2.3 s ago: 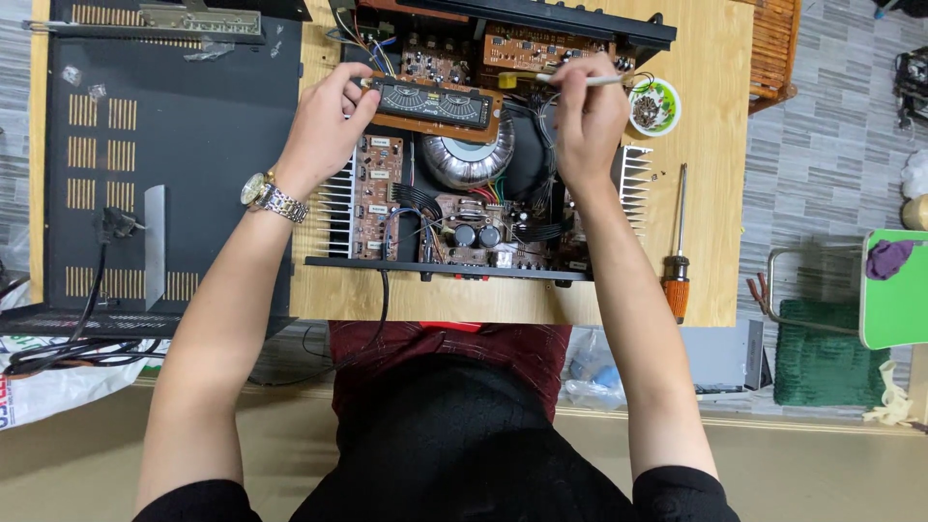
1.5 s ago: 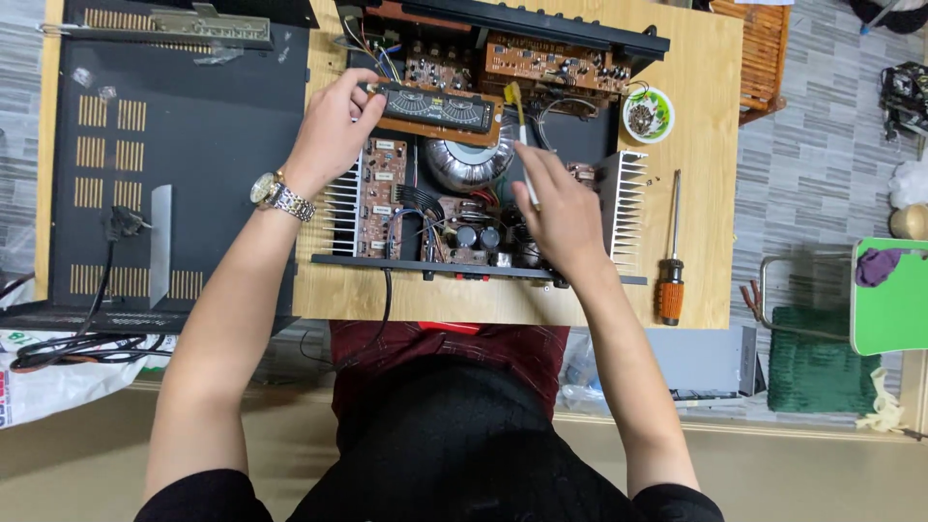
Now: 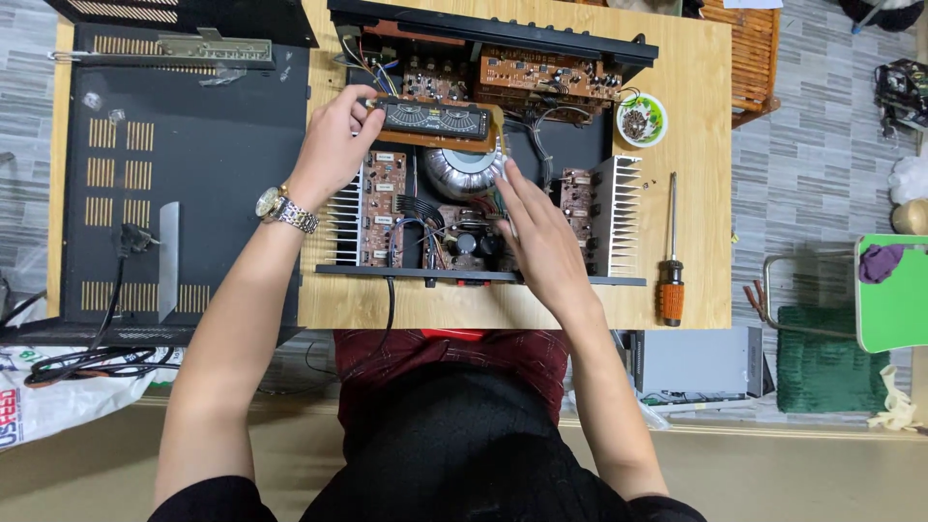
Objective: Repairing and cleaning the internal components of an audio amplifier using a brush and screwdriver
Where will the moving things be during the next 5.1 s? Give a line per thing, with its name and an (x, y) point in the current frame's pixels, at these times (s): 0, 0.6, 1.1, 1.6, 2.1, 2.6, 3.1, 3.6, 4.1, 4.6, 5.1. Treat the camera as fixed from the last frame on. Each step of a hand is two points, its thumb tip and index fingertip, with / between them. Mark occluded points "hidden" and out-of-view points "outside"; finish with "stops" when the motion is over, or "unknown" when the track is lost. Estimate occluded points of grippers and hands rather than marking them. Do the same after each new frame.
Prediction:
white toothbrush with yellow head: (502, 157) (500, 165) (504, 153) (518, 150) (509, 170) (516, 203) (517, 187) (487, 177) (517, 183) (715, 221) (740, 222)
left hand: (381, 111)/(379, 96) (380, 113)/(378, 97) (380, 111)/(378, 98) (381, 112)/(379, 97) (380, 112)/(376, 98) (394, 90)/(371, 112) (396, 103)/(372, 110) (395, 100)/(374, 105) (391, 102)/(373, 104) stops
right hand: (498, 224)/(498, 176) (512, 231)/(504, 185) (507, 217)/(498, 180) (516, 213)/(512, 168) (519, 217)/(512, 180) (519, 224)/(509, 185) (512, 226)/(501, 187) (501, 224)/(489, 186) (519, 229)/(509, 190) (647, 247)/(643, 211) (695, 250)/(684, 249)

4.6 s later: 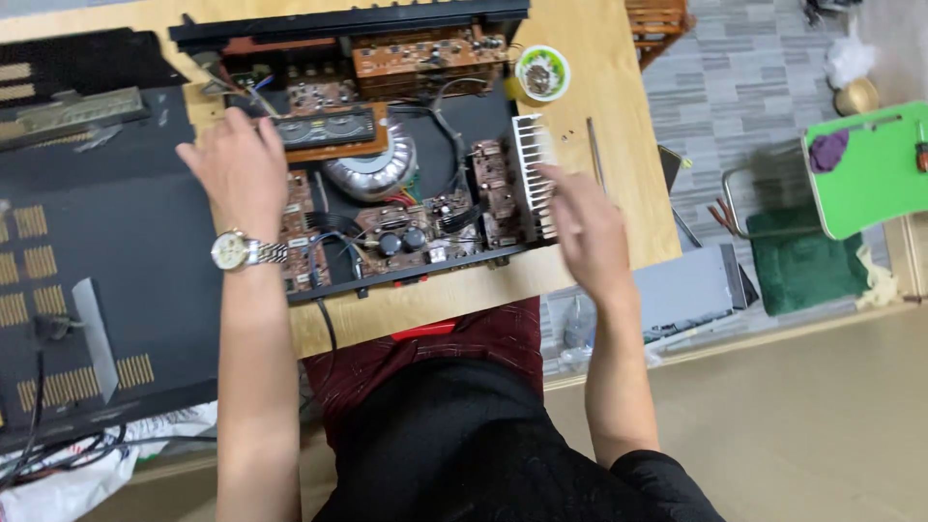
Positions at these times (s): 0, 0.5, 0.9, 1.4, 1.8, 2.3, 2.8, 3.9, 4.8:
white toothbrush with yellow head: (548, 162) (617, 154) (623, 145) (615, 144) stops
long orange-handled screwdriver: (597, 167) (597, 167) (597, 167) (597, 167) (597, 167) (597, 167) (597, 167) (597, 167) (601, 204)
left hand: (269, 122)/(248, 125) (262, 118)/(250, 133) (261, 119)/(251, 134) (263, 118)/(251, 130) (270, 123)/(257, 131) (277, 129)/(257, 126) (276, 128)/(257, 124) (436, 339)/(451, 328) (445, 342)/(442, 334)
right hand: (552, 199)/(536, 164) (620, 187)/(609, 188) (630, 183)/(619, 179) (608, 171)/(619, 170) (568, 140)/(580, 132) (577, 136)/(580, 126) (581, 134)/(589, 130) (477, 313)/(471, 311) (590, 213)/(612, 218)

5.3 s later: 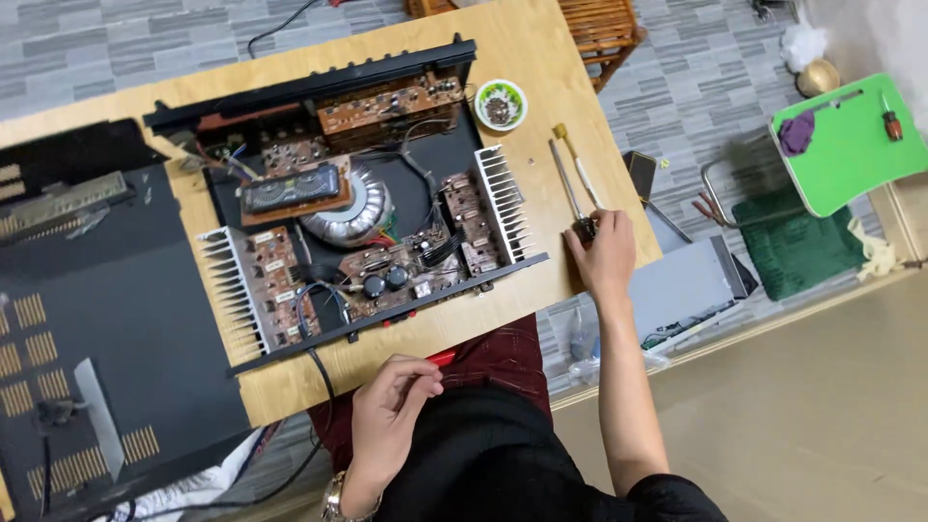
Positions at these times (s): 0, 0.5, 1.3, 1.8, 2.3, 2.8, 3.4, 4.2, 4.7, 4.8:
long orange-handled screwdriver: (580, 219) (593, 222) (436, 383) (428, 386) (414, 407) (400, 431) (398, 419) (403, 413) stops
small metal screw: hidden hidden (254, 399) (245, 399) (235, 399) (225, 399) (258, 351) (259, 343) (252, 342) (251, 342)
left hand: (432, 377)/(437, 373) (426, 380)/(427, 374) (265, 396)/(266, 389) (267, 383)/(269, 386) (233, 409)/(244, 400) (234, 401)/(246, 390) (268, 354)/(292, 348) (267, 345)/(295, 336) (270, 345)/(295, 344) (271, 345)/(295, 346)
right hand: (570, 232)/(594, 217) (578, 232)/(595, 224) (444, 403)/(427, 376) (438, 403)/(420, 384) (430, 418)/(405, 408) (422, 432)/(389, 447) (422, 419)/(397, 430) (424, 412)/(404, 425) stops

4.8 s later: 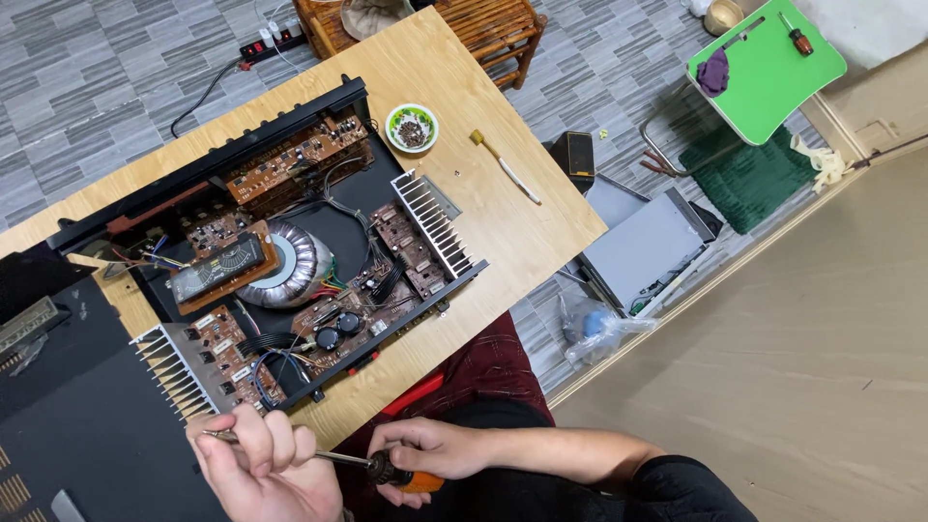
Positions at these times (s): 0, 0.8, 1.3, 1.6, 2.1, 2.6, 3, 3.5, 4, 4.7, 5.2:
left hand: (205, 440)/(233, 432) (208, 441)/(234, 435) (210, 446)/(232, 439) (211, 444)/(232, 433) (211, 445)/(235, 434) (214, 447)/(238, 437) (205, 459)/(237, 425) (211, 450)/(254, 445) stops

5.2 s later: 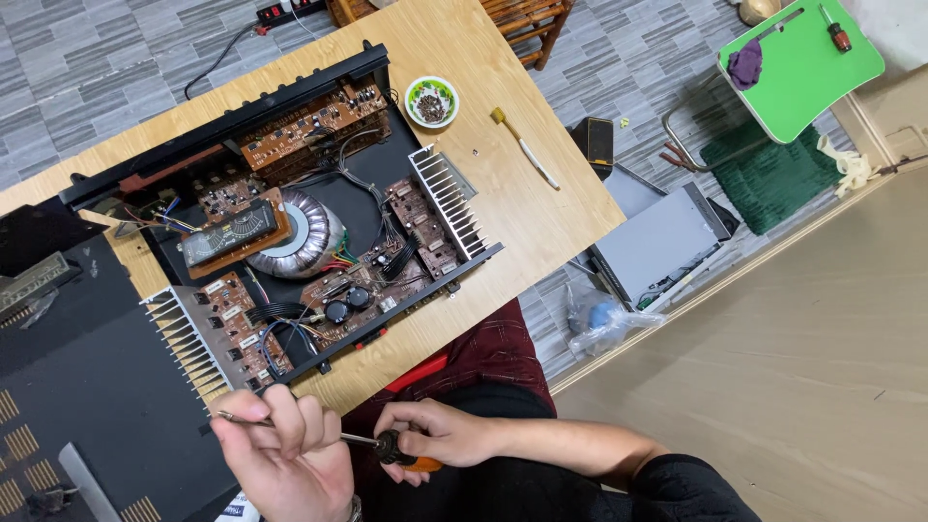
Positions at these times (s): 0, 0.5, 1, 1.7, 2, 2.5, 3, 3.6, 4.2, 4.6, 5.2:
small metal screw: (220, 415) (220, 428) hidden hidden hidden (220, 438) (219, 430) (217, 423) hidden hidden (210, 424)
left hand: (220, 421)/(265, 416) (206, 445)/(257, 423) (203, 450)/(251, 432) (209, 433)/(256, 442) (217, 432)/(262, 443) (216, 463)/(264, 437) (215, 432)/(271, 439) (213, 430)/(264, 414) (212, 432)/(256, 437) (213, 427)/(261, 432) (191, 434)/(245, 392)

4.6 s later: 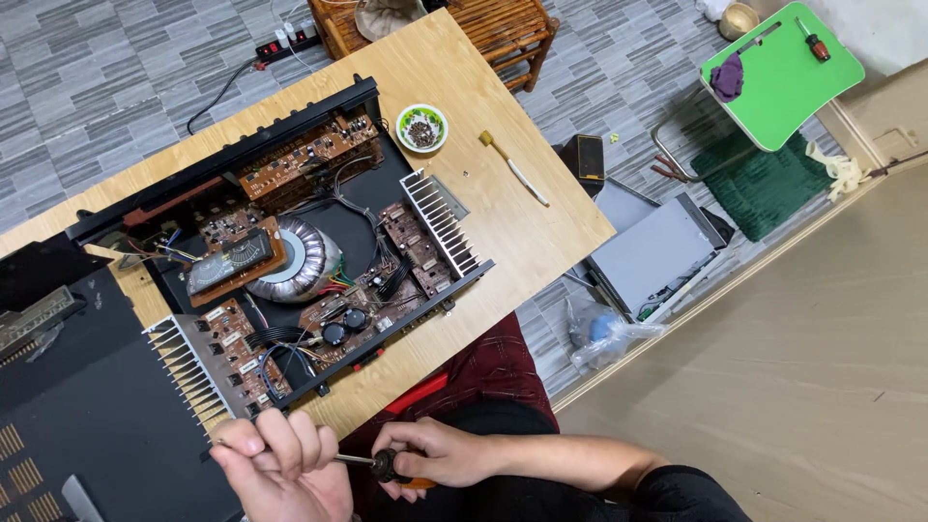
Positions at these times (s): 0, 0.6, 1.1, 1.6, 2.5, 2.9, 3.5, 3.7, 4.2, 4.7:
meter display circuit board: (233, 262) (233, 262) (233, 262) (233, 262) (234, 260) (222, 269) (215, 275) (214, 275) (215, 279) (227, 280)
long orange-handled screwdriver: (370, 461) (368, 465) (372, 434) (406, 357) (414, 352) (446, 322) (521, 234) (519, 225) stops
small metal screw: hidden (213, 450) hidden hidden (318, 236) (359, 209) (453, 163) (457, 156) (456, 156) hidden
left hand: (214, 451)/(261, 455) (193, 459)/(245, 416) (191, 460)/(223, 442) (168, 377)/(143, 359) (182, 296)/(198, 262) (152, 283)/(151, 301) (151, 290)/(163, 283) (151, 291)/(167, 281) (186, 295)/(185, 282) (180, 278)/(172, 264)
right hand: (397, 465)/(382, 467) (385, 464)/(384, 468) (395, 449)/(379, 435) (426, 390)/(411, 376) (428, 389)/(420, 365) (453, 354)/(446, 336) (527, 253)/(528, 224) (525, 242)/(527, 220) (524, 236)/(523, 213) (520, 235)/(531, 209)

